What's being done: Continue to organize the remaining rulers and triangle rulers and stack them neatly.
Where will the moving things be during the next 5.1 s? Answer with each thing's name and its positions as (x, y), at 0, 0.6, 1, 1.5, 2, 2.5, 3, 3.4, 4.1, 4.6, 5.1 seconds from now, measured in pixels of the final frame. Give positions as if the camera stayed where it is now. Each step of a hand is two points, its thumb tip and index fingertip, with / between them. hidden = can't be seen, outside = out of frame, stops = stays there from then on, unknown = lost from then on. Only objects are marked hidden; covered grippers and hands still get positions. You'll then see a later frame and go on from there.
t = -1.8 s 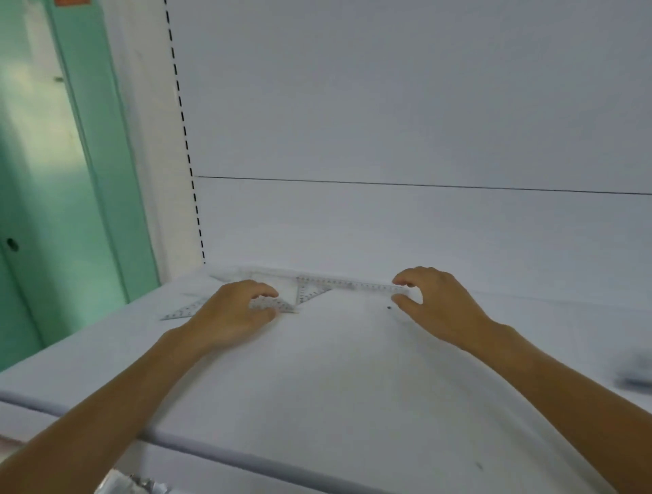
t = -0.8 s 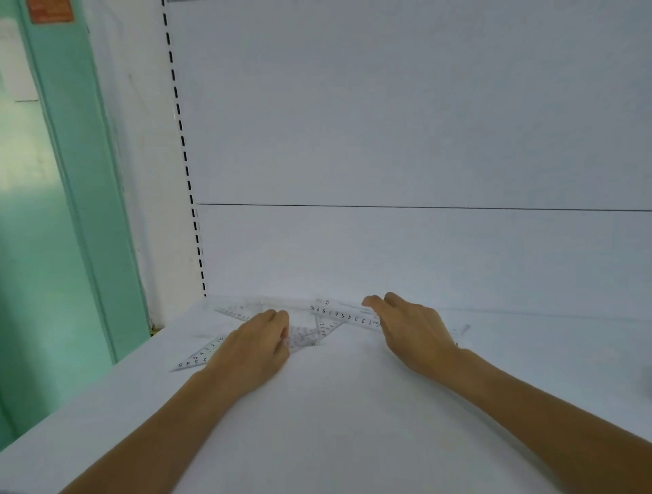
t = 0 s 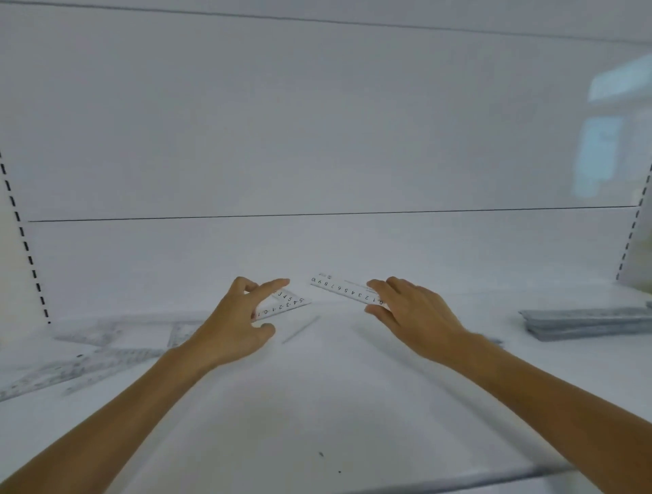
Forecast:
clear straight ruler with black numbers: (354, 291) (638, 300) (612, 308) (592, 317) (605, 315) stops
clear numbered triangle ruler: (277, 304) (571, 339) (569, 350) (525, 346) (458, 310) (473, 325) (470, 334) (462, 336) stops
clear plain triangle ruler with a dot: (295, 328) (295, 328) (295, 328) (295, 328) (295, 328) (295, 328) (295, 328) (295, 328) (295, 328) (295, 328) (262, 338)
clear triangle ruler with faint markings: hidden hidden hidden hidden hidden hidden hidden hidden hidden (126, 358) (140, 357)
left hand: (270, 320)/(290, 276) (578, 359)/(565, 306) (575, 363)/(556, 320) (536, 359)/(513, 319) (465, 318)/(447, 292) (484, 328)/(461, 303) (479, 341)/(459, 314) (378, 335)/(375, 330) (115, 400)/(118, 385) (137, 363)/(123, 334) (145, 349)/(128, 367)
right hand: (368, 299)/(368, 277) (649, 309)/(632, 288) (621, 310)/(598, 293) (597, 323)/(578, 310) (574, 346)/(546, 320) (587, 409)/(523, 385) (596, 412)/(523, 386) (503, 348)/(491, 348) (304, 333)/(299, 314) (249, 354)/(257, 338) (242, 340)/(258, 337)

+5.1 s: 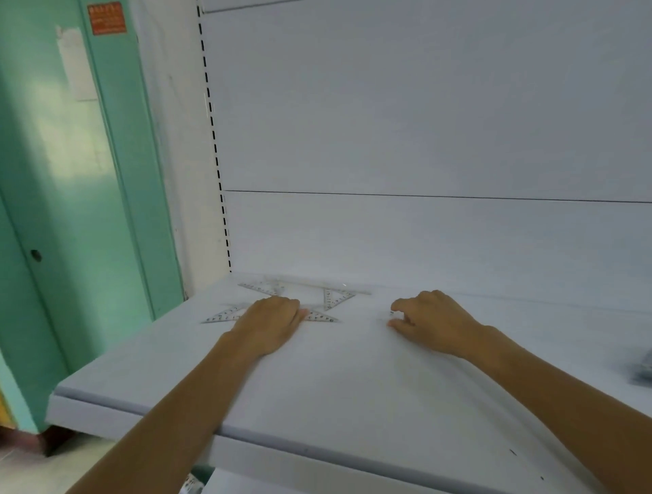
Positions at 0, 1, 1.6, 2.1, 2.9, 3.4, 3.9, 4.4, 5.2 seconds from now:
clear plain triangle ruler with a dot: (397, 316) (434, 321) outside outside outside outside outside stops
clear triangle ruler with faint markings: (302, 311) (359, 313) outside outside outside outside outside outside outside
left hand: (306, 305)/(291, 317) (366, 332)/(361, 284) outside outside outside outside outside outside/(593, 331) outside
right hand: (389, 314)/(401, 314) (426, 337)/(424, 286) outside outside outside outside outside outside outside

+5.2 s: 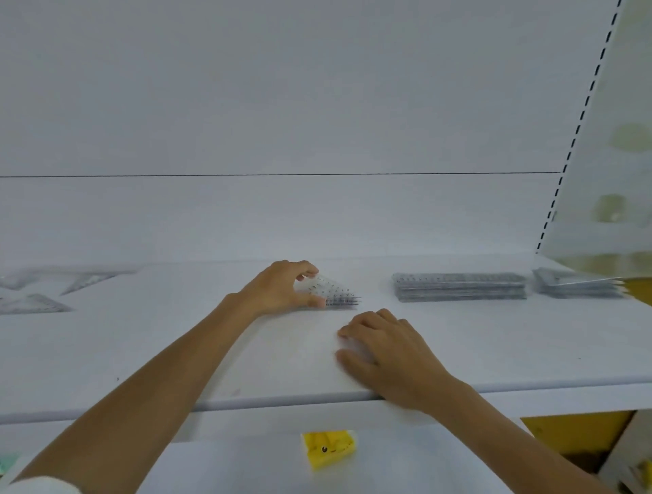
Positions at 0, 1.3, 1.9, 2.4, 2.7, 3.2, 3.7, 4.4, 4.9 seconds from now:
clear numbered isosceles triangle ruler: outside outside outside outside outside outside outside (209, 290) (295, 287)
clear numbered long triangle ruler: (33, 305) (33, 305) (33, 305) (26, 286) (13, 296) outside (39, 303) (304, 253) (368, 268)
left hand: (326, 303)/(318, 271) outside/(14, 340) outside outside outside outside outside (201, 307)/(213, 258) (293, 305)/(302, 257)
right hand: (342, 350)/(332, 329) (146, 301)/(149, 287) (23, 307)/(46, 293) (37, 290)/(45, 294) (29, 300)/(29, 301) outside (18, 312)/(37, 281) (300, 267)/(309, 239) (367, 282)/(373, 254)

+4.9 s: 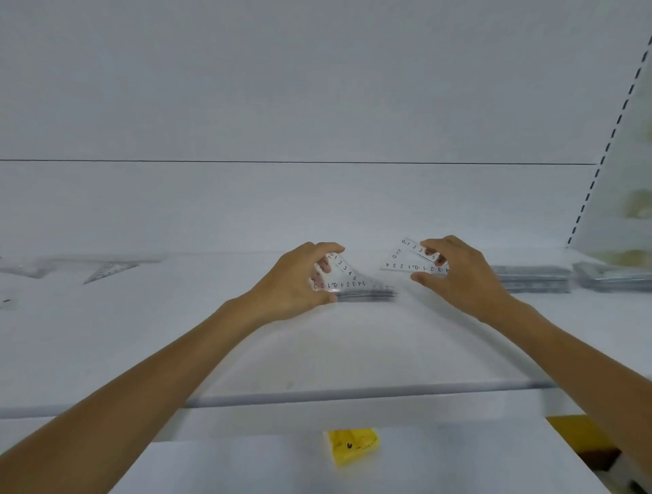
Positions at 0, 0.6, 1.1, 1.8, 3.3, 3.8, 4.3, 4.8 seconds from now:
clear numbered isosceles triangle ruler: (340, 277) (552, 280) (651, 297) outside (368, 278) (377, 279) hidden hidden
clear numbered long triangle ruler: (413, 259) (567, 273) (618, 265) (606, 272) stops
left hand: (338, 296)/(347, 246) (542, 295)/(532, 247) (610, 305)/(584, 253) (596, 303)/(564, 261) (373, 284)/(362, 261) (369, 279)/(361, 259) (239, 270)/(240, 269) outside
right hand: (412, 274)/(417, 244) (572, 285)/(576, 251) (628, 277)/(618, 249) (612, 278)/(593, 254) (386, 323)/(375, 315) (385, 320)/(376, 317) (304, 294)/(299, 288) (105, 275)/(111, 261)

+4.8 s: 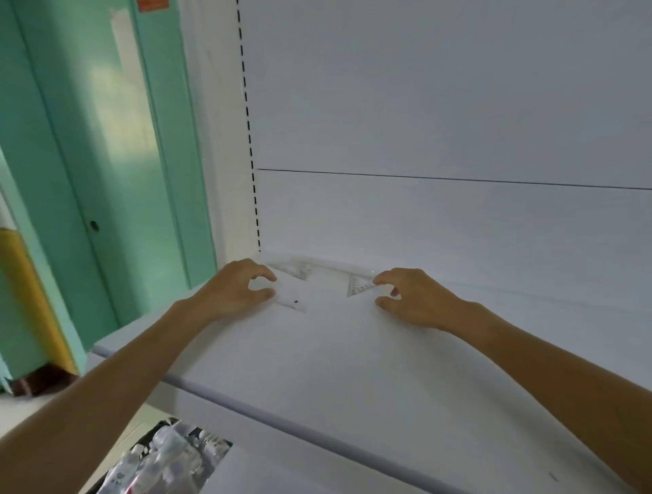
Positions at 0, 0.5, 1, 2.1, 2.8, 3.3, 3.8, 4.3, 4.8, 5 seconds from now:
small clear numbered triangle ruler: (360, 285) (347, 287) (350, 303) outside outside outside outside stops
clear plain triangle ruler with a dot: (285, 299) (285, 302) (304, 322) (390, 417) outside outside outside outside outside outside
left hand: (274, 291)/(276, 282) (274, 296)/(283, 289) (285, 311)/(307, 295) (321, 440)/(382, 401) outside outside outside outside outside outside
right hand: (374, 297)/(371, 280) (351, 289)/(361, 288) (365, 311)/(348, 303) outside/(548, 464) outside outside outside outside outside outside

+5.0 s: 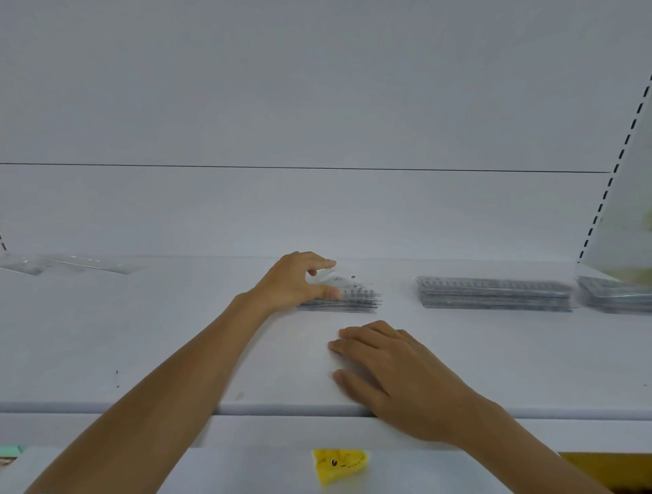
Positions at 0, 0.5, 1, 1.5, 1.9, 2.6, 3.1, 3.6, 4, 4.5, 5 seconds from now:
transparent plain straight ruler: (96, 265) (96, 265) (96, 265) (96, 265) (83, 266) (82, 270) (41, 292) (105, 243) (261, 280) (545, 332) (552, 310)
transparent plain straight ruler: hidden hidden hidden hidden (19, 265) (15, 312) (8, 320) outside (170, 302) (390, 326) (435, 325)
clear narrow triangle ruler with markings: (25, 267) (25, 267) (25, 267) (25, 267) (17, 275) outside outside outside outside hidden hidden
left hand: (343, 293)/(336, 262) (322, 260)/(324, 261) (79, 295)/(85, 288) outside/(0, 265) (5, 280)/(29, 268) outside/(14, 279) outside outside/(19, 258) (164, 310)/(196, 276) (396, 339)/(401, 312) (435, 334)/(450, 306)
right hand: (335, 372)/(317, 339) (339, 371)/(320, 341) (189, 284)/(185, 274) (89, 273)/(99, 261) (92, 269)/(103, 276) (103, 269)/(101, 268) (52, 294)/(60, 297) (106, 265)/(117, 271) (263, 288)/(282, 273) (589, 369)/(591, 340) (589, 335)/(600, 306)

